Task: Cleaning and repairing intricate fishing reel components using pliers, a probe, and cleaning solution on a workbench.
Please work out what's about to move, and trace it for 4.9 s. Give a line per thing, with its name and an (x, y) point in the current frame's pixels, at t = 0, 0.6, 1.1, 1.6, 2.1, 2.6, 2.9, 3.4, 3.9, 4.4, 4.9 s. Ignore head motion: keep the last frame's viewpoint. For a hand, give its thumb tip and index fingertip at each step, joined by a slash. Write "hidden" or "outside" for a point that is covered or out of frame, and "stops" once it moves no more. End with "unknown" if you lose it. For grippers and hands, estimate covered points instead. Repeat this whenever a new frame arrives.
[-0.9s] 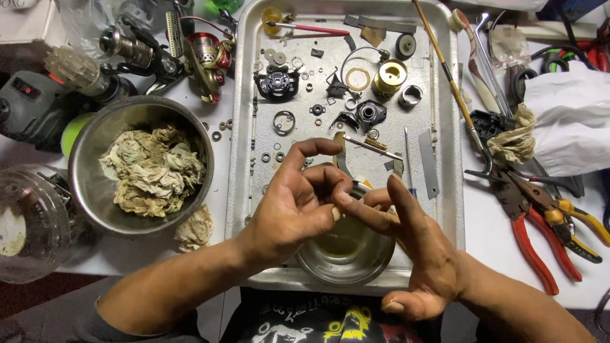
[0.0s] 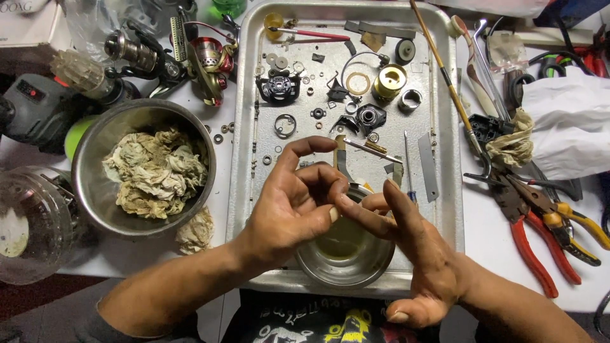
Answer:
left hand: (331, 212)/(333, 148) (329, 209)/(329, 145) (328, 210)/(327, 146) (328, 209)/(324, 143) (330, 209)/(324, 142) (331, 207)/(328, 143) (328, 202)/(319, 143) (334, 213)/(332, 148) (335, 216)/(337, 149) (333, 205)/(327, 137) (337, 197)/(328, 133)
right hand: (391, 311)/(390, 186) (397, 320)/(386, 187) (396, 324)/(372, 196) (398, 331)/(365, 203) (401, 328)/(365, 203) (398, 326)/(363, 200) (398, 328)/(361, 201) (395, 326)/(362, 200) (398, 324)/(364, 199) (394, 322)/(361, 198) (427, 301)/(380, 180)

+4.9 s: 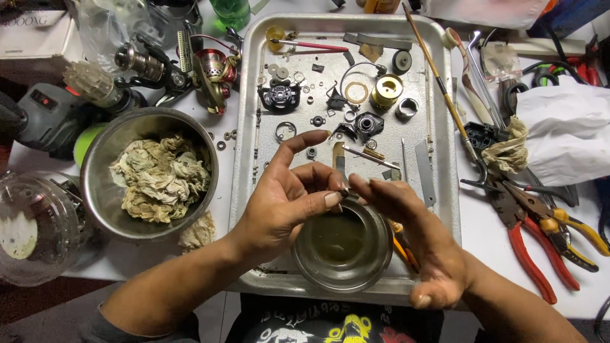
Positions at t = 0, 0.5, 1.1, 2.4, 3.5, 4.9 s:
small metal ball bearing: (343, 193) (362, 222) (371, 237) (369, 252) stops
left hand: (333, 198)/(325, 138) (354, 227)/(348, 169) (356, 238)/(358, 174) (359, 249)/(364, 185) (358, 249)/(369, 190) (361, 246)/(370, 191)
right hand: (417, 297)/(374, 183) (366, 229)/(366, 211) (381, 244)/(376, 225) (375, 260)/(372, 241) (367, 267)/(371, 244) (358, 269)/(372, 241)

